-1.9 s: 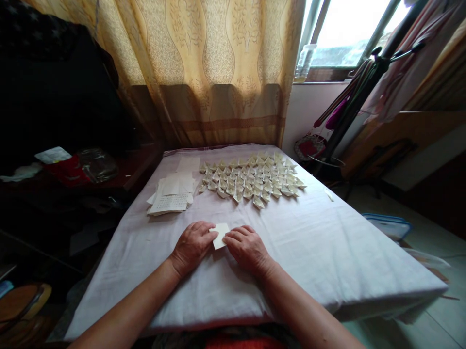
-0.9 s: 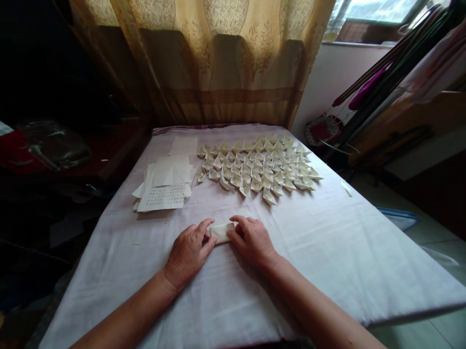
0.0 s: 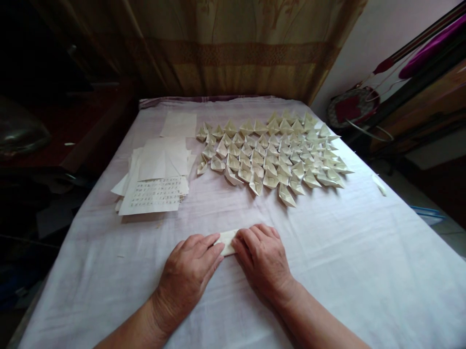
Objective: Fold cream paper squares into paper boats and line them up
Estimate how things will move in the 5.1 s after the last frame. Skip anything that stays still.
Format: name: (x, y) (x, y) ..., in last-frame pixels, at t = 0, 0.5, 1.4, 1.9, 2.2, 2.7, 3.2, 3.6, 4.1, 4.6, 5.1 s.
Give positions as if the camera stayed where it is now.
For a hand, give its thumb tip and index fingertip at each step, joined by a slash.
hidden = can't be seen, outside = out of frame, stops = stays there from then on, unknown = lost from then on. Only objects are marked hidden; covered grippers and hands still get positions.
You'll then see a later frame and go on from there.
left hand: (219, 256)/(224, 246) (219, 254)/(224, 246) (212, 252)/(211, 256) (215, 261)/(224, 254) (212, 263)/(224, 253) (207, 262)/(221, 255) (217, 257)/(220, 255) (217, 252)/(218, 253) (213, 250)/(215, 250) (214, 251)/(214, 237) (216, 258)/(217, 260)
right hand: (235, 237)/(238, 246) (233, 239)/(238, 246) (231, 243)/(237, 243) (228, 245)/(237, 243) (228, 248)/(237, 243) (245, 246)/(236, 243) (230, 250)/(233, 254) (224, 252)/(231, 255) (239, 246)/(242, 249) (243, 246)/(240, 232) (241, 247)/(231, 237)

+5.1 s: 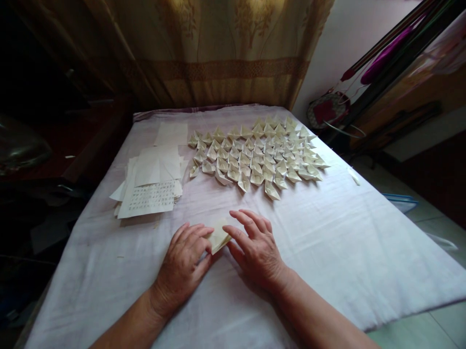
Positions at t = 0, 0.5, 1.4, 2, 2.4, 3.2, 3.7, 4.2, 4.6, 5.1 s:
left hand: (210, 250)/(211, 251) (213, 251)/(218, 246) (217, 252)/(220, 240) (217, 255)/(222, 251) (216, 252)/(220, 250) (212, 258)/(220, 250) (211, 259)/(220, 250) (213, 260)/(225, 248) (213, 259)/(223, 249) (218, 259)/(224, 250)
right hand: (232, 238)/(222, 229) (239, 235)/(232, 242) (233, 249)/(221, 246) (233, 247)/(225, 247) (228, 253)/(223, 248) (227, 237)/(231, 244) (227, 234)/(230, 239) stops

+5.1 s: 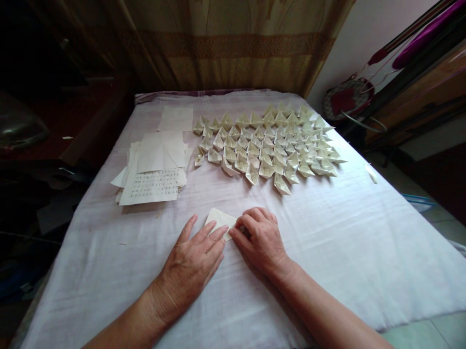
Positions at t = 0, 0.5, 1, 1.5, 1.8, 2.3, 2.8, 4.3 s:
cream paper square: (221, 224) (224, 226) (225, 226) (224, 226) (223, 228) (221, 228) (225, 229) (231, 224)
left hand: (222, 253)/(229, 243) (221, 252)/(227, 246) (220, 251)/(227, 245) (212, 251)/(224, 246) (209, 246)/(215, 234) (211, 241)/(212, 236) (221, 255)/(222, 241) (223, 231)/(219, 235)
right hand: (231, 229)/(237, 231) (240, 227)/(241, 230) (235, 233)/(237, 234) (241, 243)/(235, 239) (242, 242)/(234, 238) (225, 245)/(230, 240) (232, 239)/(226, 238) (238, 236)/(235, 237)

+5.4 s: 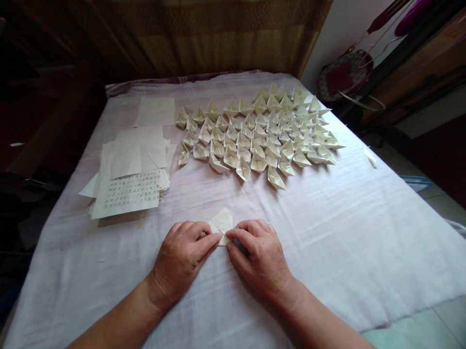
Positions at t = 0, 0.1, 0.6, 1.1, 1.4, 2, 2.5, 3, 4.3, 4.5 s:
cream paper square: (222, 227) (222, 227) (220, 227) (222, 228) (221, 226) (215, 227) stops
left hand: (217, 242)/(222, 237) (217, 243)/(222, 238) (218, 245)/(223, 238) (222, 246)/(224, 238) (214, 244)/(222, 237) (210, 250)/(221, 242) (209, 253)/(221, 244) (208, 251)/(218, 242) (206, 254)/(223, 245) (209, 254)/(223, 244)
right hand: (232, 240)/(227, 238) (231, 240)/(225, 236) (230, 240)/(222, 235) (242, 235)/(228, 229) (239, 237)/(226, 233) (226, 225)/(223, 225) (224, 222)/(225, 227) (224, 224)/(225, 229) (229, 223)/(230, 232) (229, 223)/(230, 232)

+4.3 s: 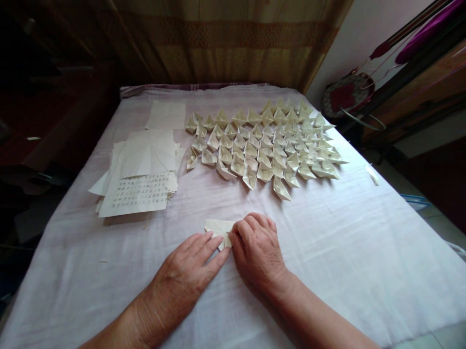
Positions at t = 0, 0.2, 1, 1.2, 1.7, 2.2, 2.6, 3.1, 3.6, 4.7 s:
left hand: (211, 261)/(228, 251) (215, 261)/(228, 251) (215, 258)/(230, 252) (218, 259)/(231, 250) (215, 248)/(214, 250) (222, 249)/(218, 252) (221, 245)/(218, 244) (220, 244)/(218, 241) (218, 243)/(218, 240) (216, 259)/(226, 248)
right hand: (235, 230)/(235, 239) (234, 230)/(235, 239) (249, 223)/(248, 227) (241, 242)/(232, 242) (232, 257)/(224, 252) (235, 257)/(231, 263) (236, 259)/(228, 258) (237, 269)/(226, 257) (236, 266)/(225, 258) (237, 272)/(223, 260)

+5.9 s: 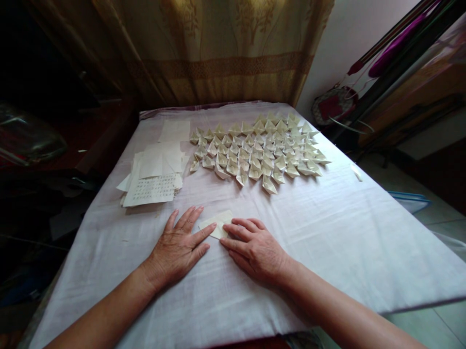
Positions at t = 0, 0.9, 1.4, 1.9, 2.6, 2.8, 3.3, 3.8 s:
cream paper square: (218, 225) (219, 225) (223, 224) (216, 223) (211, 226) (214, 235) (218, 245) (209, 241)
left hand: (206, 243)/(216, 226) (209, 258)/(215, 236) (220, 236)/(217, 232) (206, 227)/(209, 223) (203, 230)/(206, 220) (202, 236)/(207, 219) (210, 235)/(210, 219) (207, 225)/(203, 206)
right hand: (230, 251)/(220, 242) (230, 249)/(220, 242) (234, 236)/(222, 224) (220, 230)/(220, 229) (224, 227)/(219, 226) (229, 224)/(222, 214) (226, 231)/(216, 227) (227, 240)/(215, 229)

